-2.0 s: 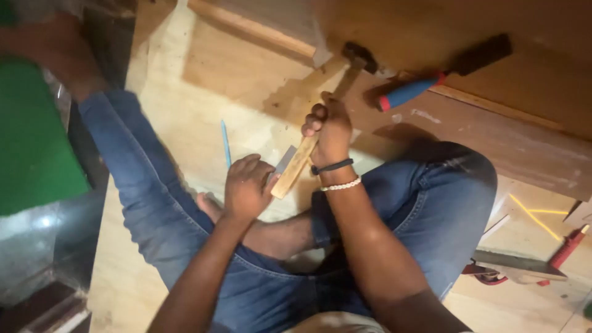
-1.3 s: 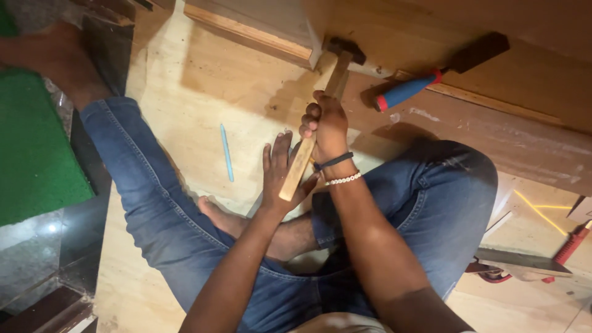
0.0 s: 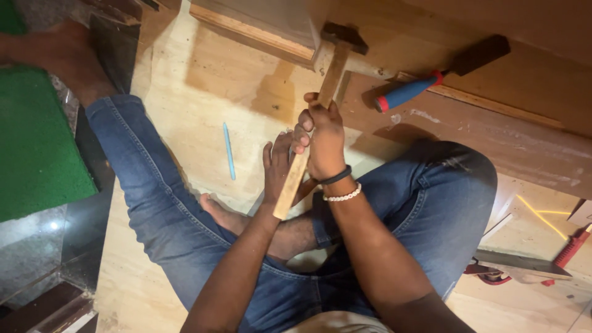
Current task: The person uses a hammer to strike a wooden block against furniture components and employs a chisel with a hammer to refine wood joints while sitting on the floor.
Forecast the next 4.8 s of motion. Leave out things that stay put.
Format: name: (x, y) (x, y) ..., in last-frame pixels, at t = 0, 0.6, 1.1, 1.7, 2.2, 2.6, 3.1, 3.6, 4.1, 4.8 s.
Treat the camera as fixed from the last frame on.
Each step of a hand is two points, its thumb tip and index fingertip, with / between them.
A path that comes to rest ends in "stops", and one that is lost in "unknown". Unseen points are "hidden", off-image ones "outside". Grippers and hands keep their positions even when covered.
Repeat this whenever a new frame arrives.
hammer with wooden handle: (316, 116) (313, 116) (317, 108) (316, 104) (318, 104) (318, 105) (312, 104) (308, 104) (304, 86) (318, 90)
left hand: (314, 177)/(302, 143) (315, 179)/(302, 143) (294, 174)/(296, 161) (301, 172)/(296, 161) (302, 167)/(297, 160) (299, 167)/(294, 157) (292, 172)/(283, 163) (286, 171)/(284, 160) (274, 154)/(293, 157) (309, 161)/(308, 159)
right hand: (314, 103)/(308, 99) (307, 108)/(303, 99) (311, 101)/(308, 94) (303, 109)/(301, 96) (304, 107)/(306, 90) (307, 104)/(306, 83) (303, 100)/(298, 81) (304, 95)/(302, 90) (300, 70)/(295, 74) (309, 87)/(304, 76)

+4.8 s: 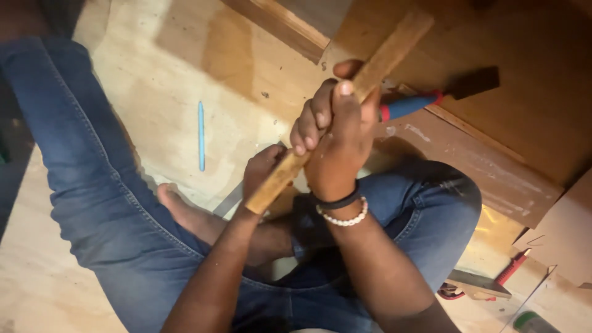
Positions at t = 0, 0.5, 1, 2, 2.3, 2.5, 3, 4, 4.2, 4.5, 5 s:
hammer with wooden handle: (356, 93) (346, 105) (324, 105) (325, 100) (321, 112) (316, 116) (307, 129) (303, 122) (304, 122) (313, 121) (350, 131)
left hand: (292, 162)/(290, 159) (293, 157)/(295, 154) (293, 165)/(291, 162) (294, 155)/(287, 160) (288, 158)/(291, 160) (293, 157)/(290, 164) (290, 154)/(293, 162) (280, 150)/(285, 145) (292, 153)/(291, 151) (291, 154)/(294, 155) (338, 47)/(291, 13)
right hand: (348, 87)/(341, 72) (325, 105)/(326, 89) (313, 102)/(316, 87) (327, 89)/(325, 76) (324, 97)/(323, 89) (325, 96)/(321, 88) (322, 98)/(315, 95) (309, 100)/(304, 88) (316, 94)/(305, 88) (323, 88)/(318, 92) (377, 89)/(367, 94)

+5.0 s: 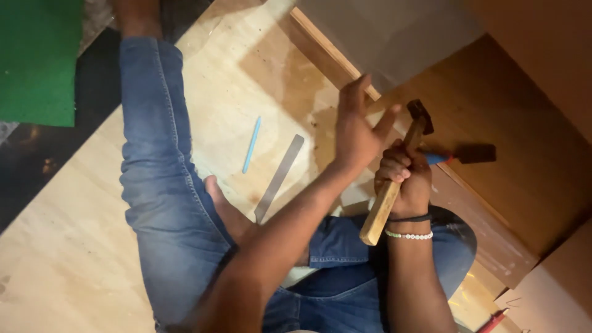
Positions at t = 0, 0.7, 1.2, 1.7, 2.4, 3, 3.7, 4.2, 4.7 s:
hammer with wooden handle: (398, 168) (419, 167) (412, 168) (409, 142) (394, 159) (378, 155) (358, 150) stops
left hand: (395, 109)/(367, 78) (437, 107)/(362, 75) (439, 134)/(390, 91) (466, 106)/(395, 70) (451, 121)/(401, 85) (400, 121)/(383, 96) (405, 95)/(383, 91) (405, 100)/(388, 92) (421, 86)/(403, 79)
right hand: (411, 146)/(404, 147) (439, 145)/(435, 154) (431, 142)/(415, 130) (382, 142)/(392, 120) (392, 163)/(409, 147) (396, 92)/(435, 78) (396, 97)/(422, 78) (391, 95)/(419, 76) (390, 96)/(419, 76)

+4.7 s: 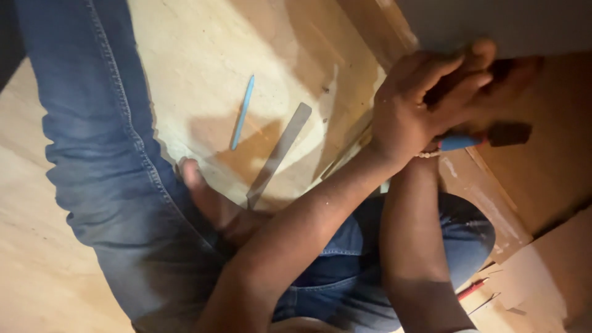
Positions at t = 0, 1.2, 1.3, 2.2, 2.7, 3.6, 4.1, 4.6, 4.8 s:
left hand: (478, 82)/(456, 66) (458, 76)/(437, 61) (459, 75)/(437, 60) (450, 66)/(420, 52) (464, 67)/(423, 35) (530, 139)/(433, 43) (465, 113)/(470, 93) (464, 111)/(451, 85) (453, 113)/(440, 104)
right hand: (420, 70)/(467, 49) (414, 64)/(470, 40) (415, 63)/(470, 38) (438, 50)/(501, 35) (453, 49)/(515, 52) (485, 99)/(522, 83) (466, 73)/(525, 44) (451, 82)/(479, 67) (442, 77)/(467, 69)

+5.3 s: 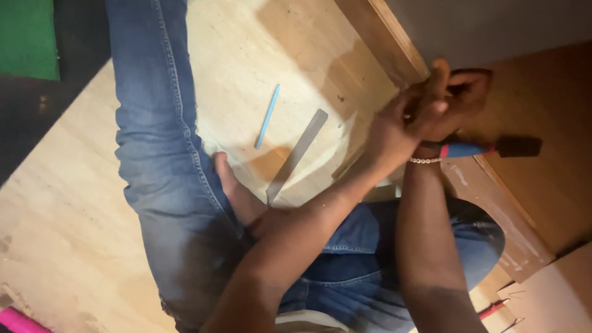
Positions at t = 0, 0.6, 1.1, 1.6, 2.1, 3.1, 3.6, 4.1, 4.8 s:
left hand: (440, 105)/(429, 92) (485, 143)/(439, 58) (449, 117)/(422, 63) (388, 149)/(364, 93) (385, 153)/(366, 96) (380, 160)/(364, 104) (379, 159)/(364, 104) (373, 161)/(363, 107) (372, 161)/(368, 133)
right hand: (438, 71)/(455, 76) (433, 72)/(446, 70) (447, 71)/(480, 59) (444, 31)/(522, 49) (440, 64)/(525, 63) (495, 76)/outside (470, 75)/(493, 77) (481, 85)/(496, 91) (505, 94)/(499, 96)

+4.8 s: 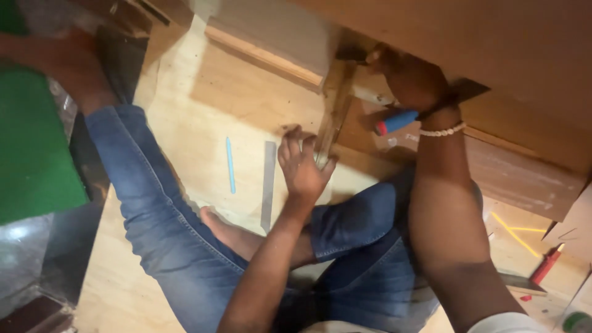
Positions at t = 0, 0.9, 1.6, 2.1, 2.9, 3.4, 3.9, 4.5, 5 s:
hammer with wooden handle: (337, 106) (358, 131) (335, 137) (332, 138) (335, 139) (338, 135) (338, 131) (341, 125) (356, 126)
left hand: (333, 156)/(315, 137) (343, 161)/(352, 168) (332, 141)/(324, 130) (384, 39)/outside (306, 138)/(277, 105) (311, 152)/(272, 115) (311, 151)/(272, 114) (309, 152)/(272, 117) (309, 152)/(268, 117)
right hand: (383, 52)/(385, 54) (376, 85)/(369, 92) (353, 96)/(347, 98) (348, 98)/(343, 100) (352, 97)/(341, 94) (356, 92)/(346, 92) (356, 93)/(349, 92) (356, 95)/(345, 93) (374, 82)/(351, 86)

